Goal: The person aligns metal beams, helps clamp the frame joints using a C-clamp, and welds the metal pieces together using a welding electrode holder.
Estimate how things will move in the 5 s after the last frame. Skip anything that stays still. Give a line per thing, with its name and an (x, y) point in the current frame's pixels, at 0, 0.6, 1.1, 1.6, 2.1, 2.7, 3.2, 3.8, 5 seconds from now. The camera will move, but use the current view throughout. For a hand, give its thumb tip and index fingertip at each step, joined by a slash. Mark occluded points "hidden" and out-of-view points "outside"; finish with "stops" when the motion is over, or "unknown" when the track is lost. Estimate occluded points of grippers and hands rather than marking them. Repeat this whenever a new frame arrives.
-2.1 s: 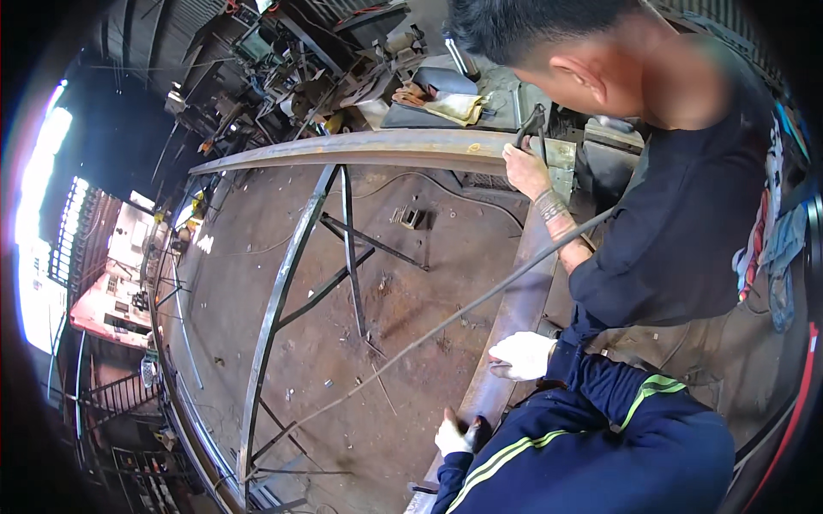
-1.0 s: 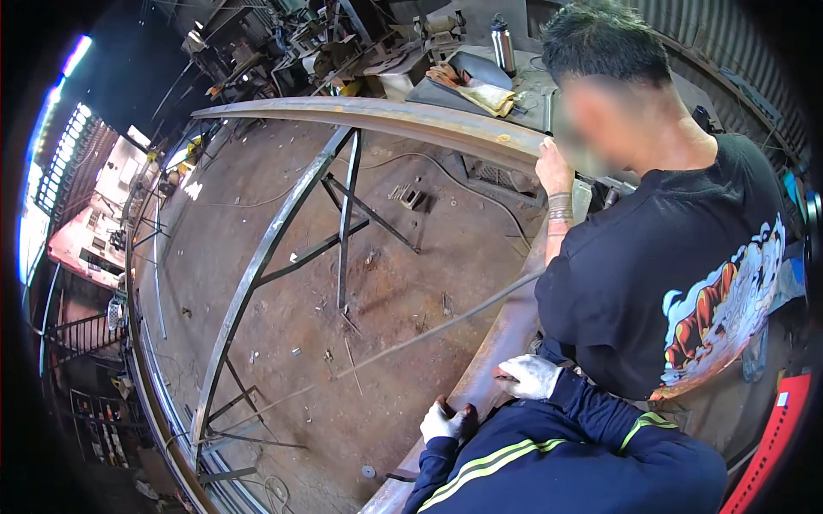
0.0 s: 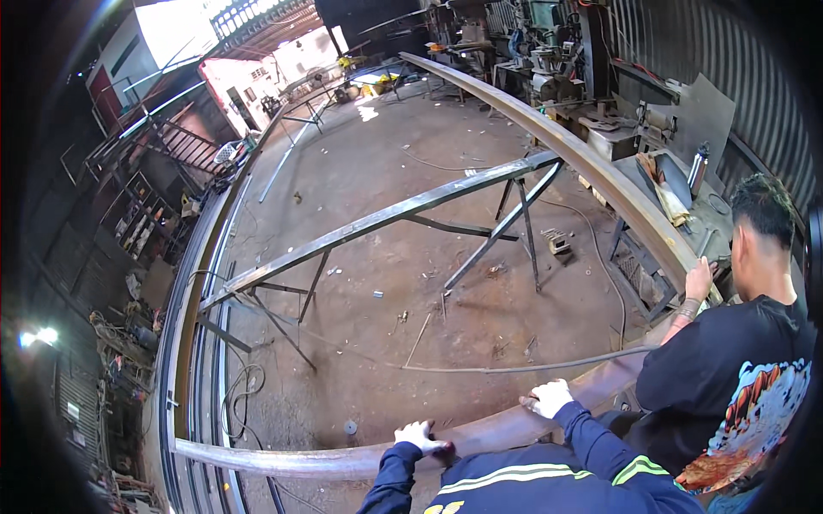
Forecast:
left hand: (452, 445)/(432, 425) (446, 446)/(425, 441) (444, 447)/(422, 444) (443, 446)/(421, 442) (448, 447)/(426, 443) (558, 412)/(561, 391) (601, 483)/(639, 461) (471, 423)/(465, 424) (468, 425)/(463, 426)

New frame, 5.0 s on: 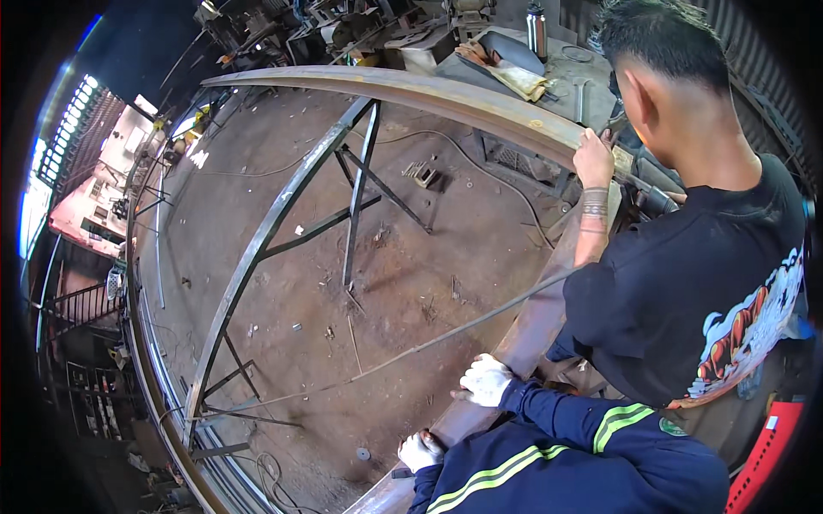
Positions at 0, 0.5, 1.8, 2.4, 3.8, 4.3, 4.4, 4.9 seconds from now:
welding electrode holder: hidden hidden hidden hidden (521, 180) (486, 161) (493, 170) (334, 388)
left hand: (429, 433)/(428, 433) (429, 433)/(427, 431) (434, 433)/(432, 430) (431, 436)/(429, 432) (418, 427)/(415, 422) (448, 416)/(441, 407) (452, 411)/(446, 401) (429, 390)/(413, 373)
right hand: (457, 395)/(470, 388) (457, 393)/(471, 387) (461, 391)/(475, 381) (456, 396)/(477, 387) (483, 410)/(490, 387) (499, 180)/(508, 170) (512, 183)/(519, 168) (398, 403)/(378, 369)

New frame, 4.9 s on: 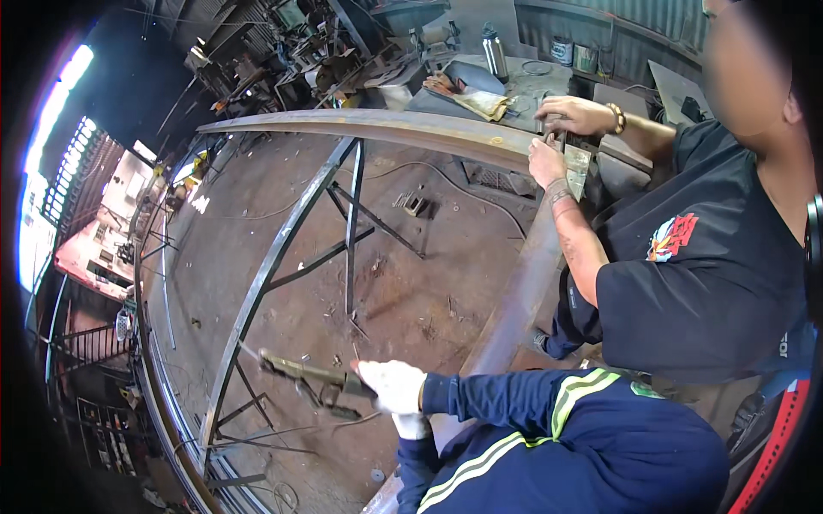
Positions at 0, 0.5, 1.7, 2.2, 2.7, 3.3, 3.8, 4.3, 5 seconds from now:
welding electrode holder: (321, 382) (319, 429) (321, 393) (291, 466) (299, 439) (287, 485) outside outside outside
left hand: (410, 386)/(396, 373) (407, 430)/(401, 423) (385, 508)/(376, 498) outside outside outside outside outside outside
right hand: (378, 395)/(359, 366) (368, 439)/(353, 421) (316, 408)/(310, 383) (304, 478)/(299, 463) (307, 447)/(303, 436) (294, 493)/(288, 480) outside outside outside

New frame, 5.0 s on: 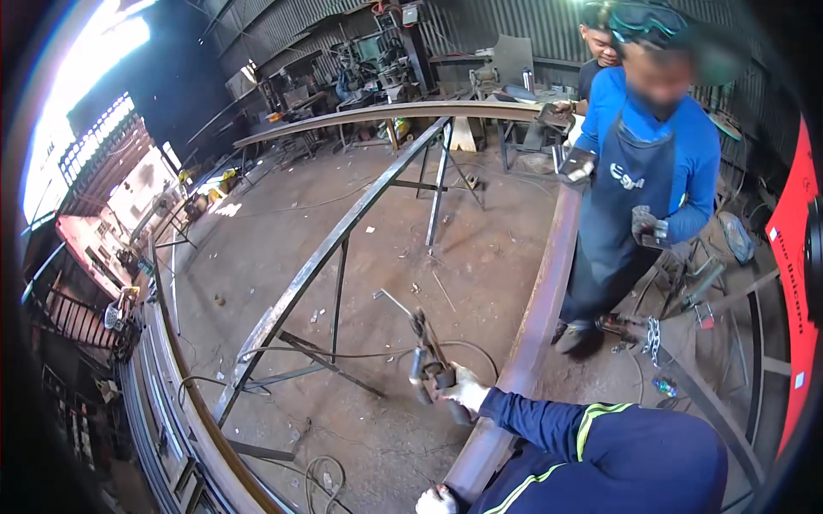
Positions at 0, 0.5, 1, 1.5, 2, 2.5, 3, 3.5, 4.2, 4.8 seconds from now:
welding electrode holder: (435, 362) (425, 394) (444, 390) (445, 386) (446, 387) (418, 393) (417, 394) (418, 381) (415, 432) (408, 436)
left hand: (442, 485)/(439, 490) (447, 480)/(437, 491) (444, 492)/(440, 499) (453, 495)/(450, 503) (447, 481)/(443, 489) (450, 477)/(450, 489) (450, 476)/(446, 489) (473, 482)/(453, 481) stops
right hand: (434, 396)/(435, 374) (431, 418)/(432, 398) (445, 414)/(449, 404) (445, 407)/(449, 397) (446, 404)/(443, 392) (439, 407)/(420, 399) (439, 399)/(420, 397) (443, 385)/(423, 384) (446, 434)/(424, 432) (443, 433)/(420, 434)

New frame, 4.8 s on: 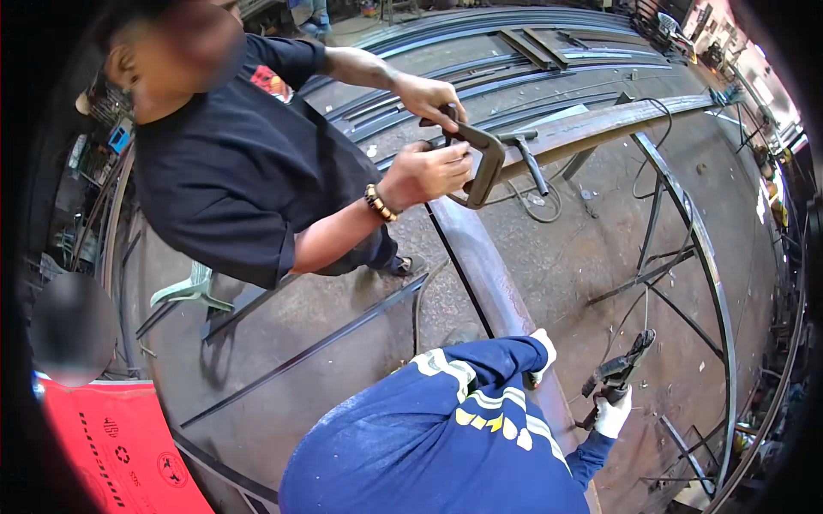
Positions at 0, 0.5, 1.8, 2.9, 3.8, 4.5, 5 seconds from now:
welding electrode holder: (620, 369) (621, 386) (613, 376) (610, 373) (605, 374) stops

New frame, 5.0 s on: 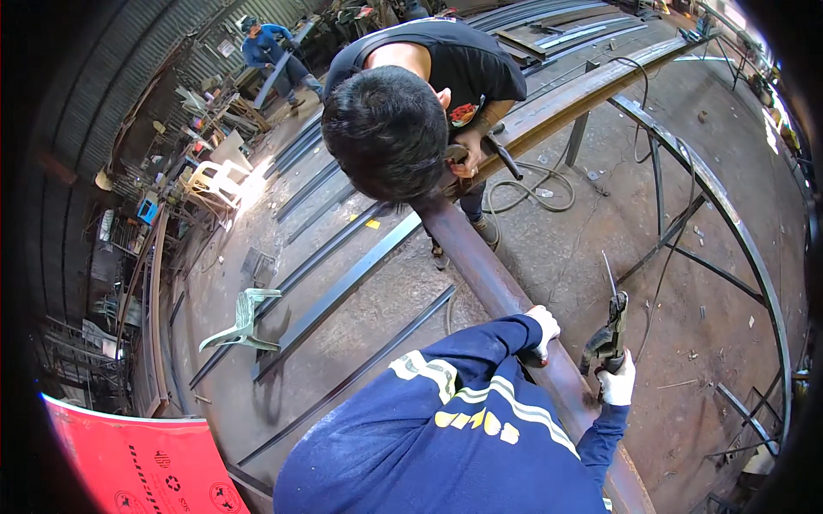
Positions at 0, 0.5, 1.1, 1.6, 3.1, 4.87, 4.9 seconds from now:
welding electrode holder: (611, 338) (612, 337) (614, 337) (610, 335) (606, 329) (603, 322) (603, 322)
left hand: (540, 361)/(547, 340) (540, 361)/(548, 338) (537, 353)/(543, 323) (529, 349)/(532, 326) (527, 335)/(527, 322) (498, 322)/(503, 315) (497, 322)/(502, 315)

